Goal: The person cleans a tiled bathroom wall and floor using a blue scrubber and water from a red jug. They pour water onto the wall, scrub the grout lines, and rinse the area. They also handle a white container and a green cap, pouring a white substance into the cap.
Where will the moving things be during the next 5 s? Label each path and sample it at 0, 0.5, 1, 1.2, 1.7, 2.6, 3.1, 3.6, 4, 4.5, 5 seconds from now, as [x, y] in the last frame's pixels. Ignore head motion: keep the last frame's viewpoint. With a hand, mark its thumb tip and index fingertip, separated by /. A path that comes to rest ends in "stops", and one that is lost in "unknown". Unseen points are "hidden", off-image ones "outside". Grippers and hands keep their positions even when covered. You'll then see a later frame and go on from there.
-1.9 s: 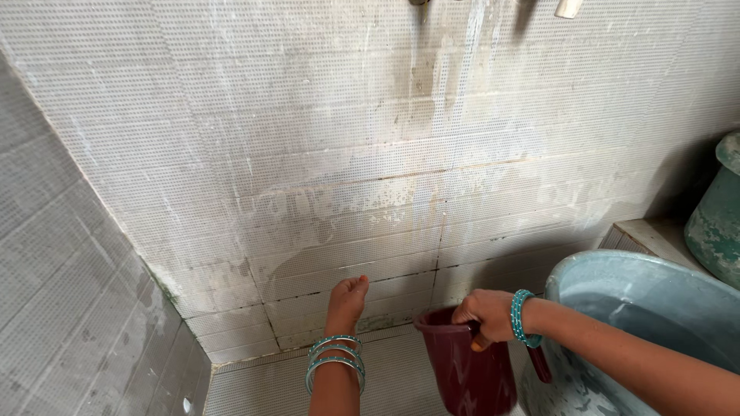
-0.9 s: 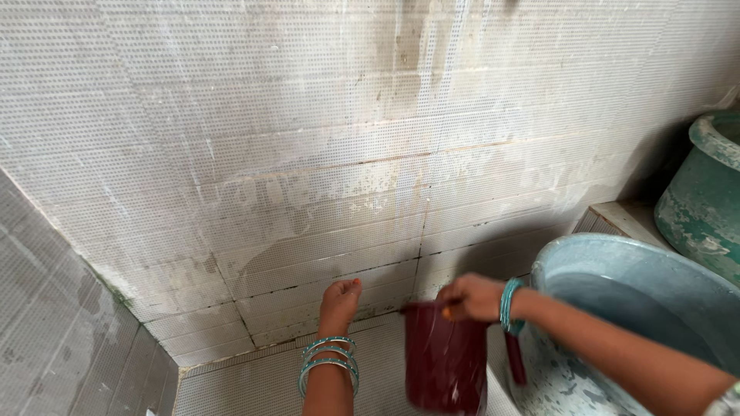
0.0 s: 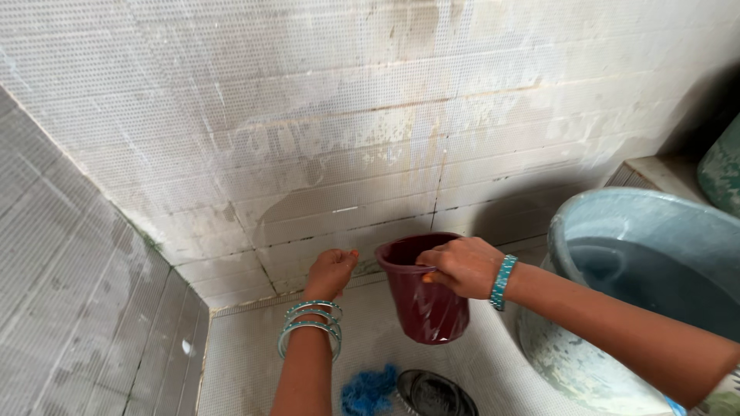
maroon plastic jug: [425, 289] [420, 276] [505, 221] [515, 219] [498, 260] [490, 269] stops
blue mesh scrubber: [368, 391] [368, 391] [368, 391] [368, 391] [368, 391] [368, 391] [346, 399] outside outside outside [290, 415]
left hand: [357, 251]/[353, 264] [386, 253]/[380, 264] [471, 209]/[463, 218] [485, 199]/[476, 212] [464, 247]/[459, 258] [354, 266]/[348, 270] [248, 353]/[239, 354] outside outside outside outside
right hand: [426, 280]/[419, 264] [434, 277]/[423, 259] [543, 231]/[559, 173] [564, 236]/[581, 183] [541, 276]/[540, 244] [411, 262]/[385, 249] [370, 400]/[346, 378] outside outside outside outside

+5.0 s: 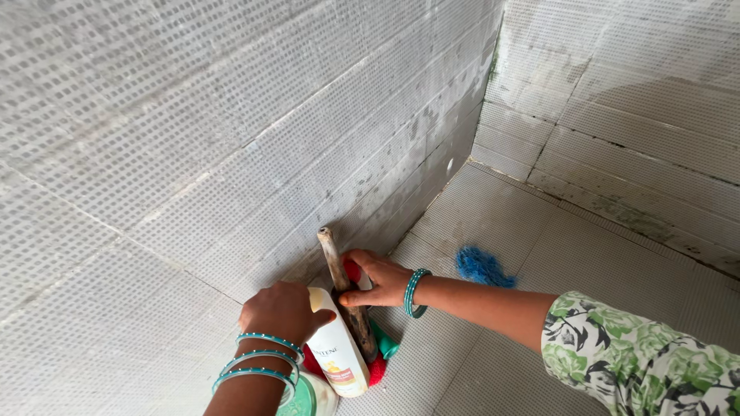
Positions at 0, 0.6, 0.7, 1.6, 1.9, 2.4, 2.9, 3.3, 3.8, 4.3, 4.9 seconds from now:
white shampoo bottle with yellow cap: [335, 347] [335, 342] [335, 340] [422, 208] [459, 184] [475, 167] [474, 167] [469, 167] [469, 166] [468, 168] [466, 175]
wooden washing bat: [348, 296] [352, 296] [354, 296] [463, 171] [515, 154] [524, 144] [523, 146] [522, 150] [513, 150] [492, 123] [496, 114]
small white bottle with red cap: [357, 276] [358, 279] [371, 270] [484, 199] [519, 177] [526, 162] [527, 151] [530, 154] [529, 158] stops
left hand: [334, 321]/[298, 311] [349, 309]/[297, 301] [347, 306]/[299, 300] [449, 191]/[408, 166] [482, 167]/[446, 146] [499, 153]/[466, 132] [501, 150]/[469, 137] [496, 153]/[461, 139] [493, 155]/[467, 125] [493, 157]/[465, 128] [484, 162]/[453, 137]
right hand: [342, 305]/[343, 259] [339, 291]/[345, 282] [340, 291]/[347, 284] [451, 172]/[455, 165] [501, 151]/[508, 154] [510, 144]/[517, 149] [508, 148]/[517, 153] [506, 150]/[517, 154] [497, 148]/[515, 142] [485, 125]/[493, 124] [474, 140]/[495, 118]

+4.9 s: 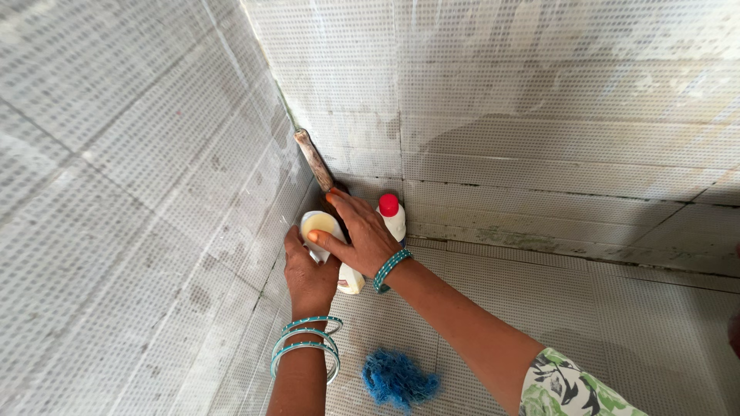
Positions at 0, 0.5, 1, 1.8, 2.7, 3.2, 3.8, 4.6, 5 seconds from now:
white shampoo bottle with yellow cap: [335, 254] [315, 257] [319, 307] stops
clear jar of white powder: hidden hidden outside outside outside outside [335, 327] outside outside
green jar lid: hidden hidden outside outside outside outside [300, 334] outside outside
left hand: [342, 248]/[297, 228] [316, 313]/[286, 281] outside outside outside outside outside/[252, 363] outside/[314, 405] outside
right hand: [313, 237]/[333, 194] [309, 270]/[300, 226] outside outside outside outside/[274, 413] [330, 389]/[332, 290] outside/[308, 401] outside

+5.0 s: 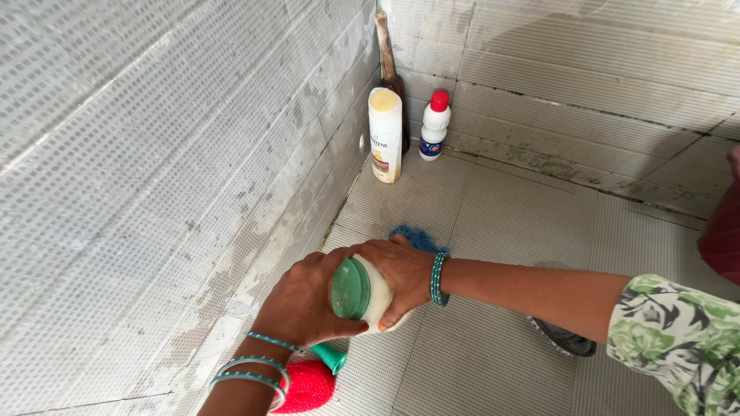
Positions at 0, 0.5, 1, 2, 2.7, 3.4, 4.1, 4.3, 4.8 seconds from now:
clear jar of white powder: [373, 294] [362, 276] [353, 254] [393, 174] [397, 162] [401, 159] [400, 156] [395, 156] [401, 155]
green jar lid: [349, 289] [334, 260] [327, 255] [346, 246] [359, 231] [363, 224] [367, 221] stops
left hand: [357, 337]/[352, 255] [351, 252]/[322, 222] [365, 285]/[315, 228] [357, 274]/[336, 215] [370, 256]/[355, 201] [373, 252]/[355, 194] [375, 247]/[361, 195] stops
right hand: [390, 333]/[350, 257] [367, 317]/[348, 229] [378, 294]/[352, 214] [393, 214]/[395, 134] [394, 200]/[406, 127] [394, 200]/[410, 125] [391, 190]/[406, 114] [392, 193]/[405, 116] [392, 191]/[411, 113]

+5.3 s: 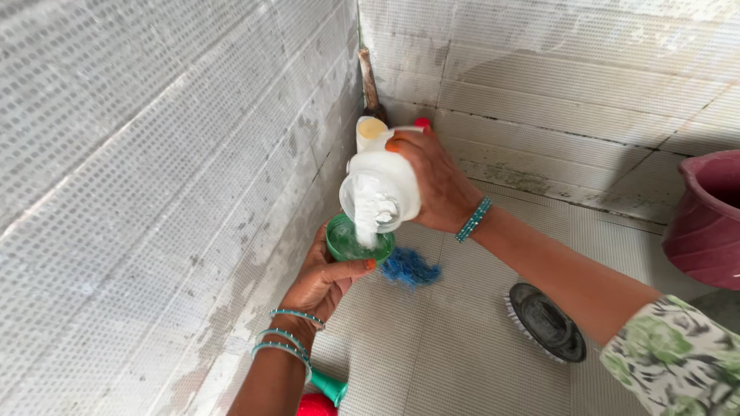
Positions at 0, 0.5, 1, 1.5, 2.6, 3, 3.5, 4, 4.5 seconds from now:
clear jar of white powder: [384, 180] [397, 172] [392, 175] [409, 158] [323, 246] [269, 325] [256, 383] outside outside
green jar lid: [360, 239] [371, 238] [373, 235] [385, 225] [273, 312] outside outside outside outside
left hand: [371, 265]/[355, 213] [380, 266]/[364, 214] [385, 261]/[366, 209] [399, 251]/[376, 202] [295, 342]/[254, 283] outside outside outside outside
right hand: [384, 219]/[396, 144] [387, 210]/[403, 135] [393, 210]/[407, 138] [403, 198]/[427, 119] [336, 277]/[319, 204] [297, 364]/[245, 287] [296, 415]/[227, 346] outside outside

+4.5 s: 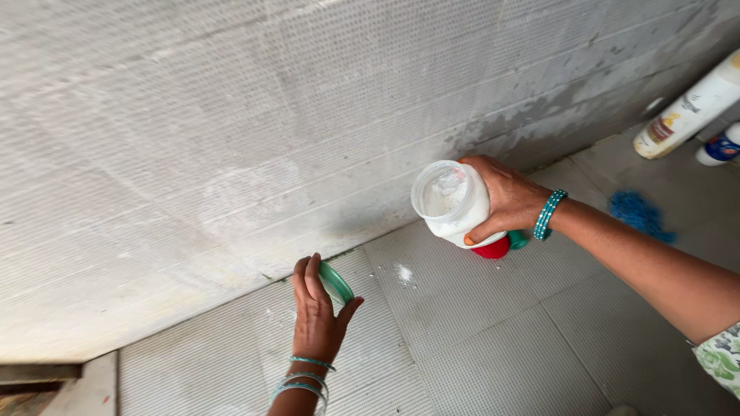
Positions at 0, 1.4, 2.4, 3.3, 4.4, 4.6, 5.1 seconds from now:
clear jar of white powder: [456, 205] [493, 192] [519, 183] [525, 191] [533, 183] [538, 175] [550, 183]
green jar lid: [333, 283] [430, 209] [490, 177] [496, 184] [503, 178] [510, 170] [525, 173]
left hand: [362, 300]/[316, 253] [437, 215]/[423, 183] [528, 200]/[487, 149] [525, 190]/[480, 153] [541, 186]/[478, 184] [547, 183]/[488, 174] [551, 210]/[511, 128]
right hand: [470, 245]/[454, 167] [492, 221]/[495, 159] [513, 231]/[528, 142] [522, 232]/[534, 147] [533, 220]/[545, 142] [536, 211]/[549, 133] [549, 229]/[553, 145]

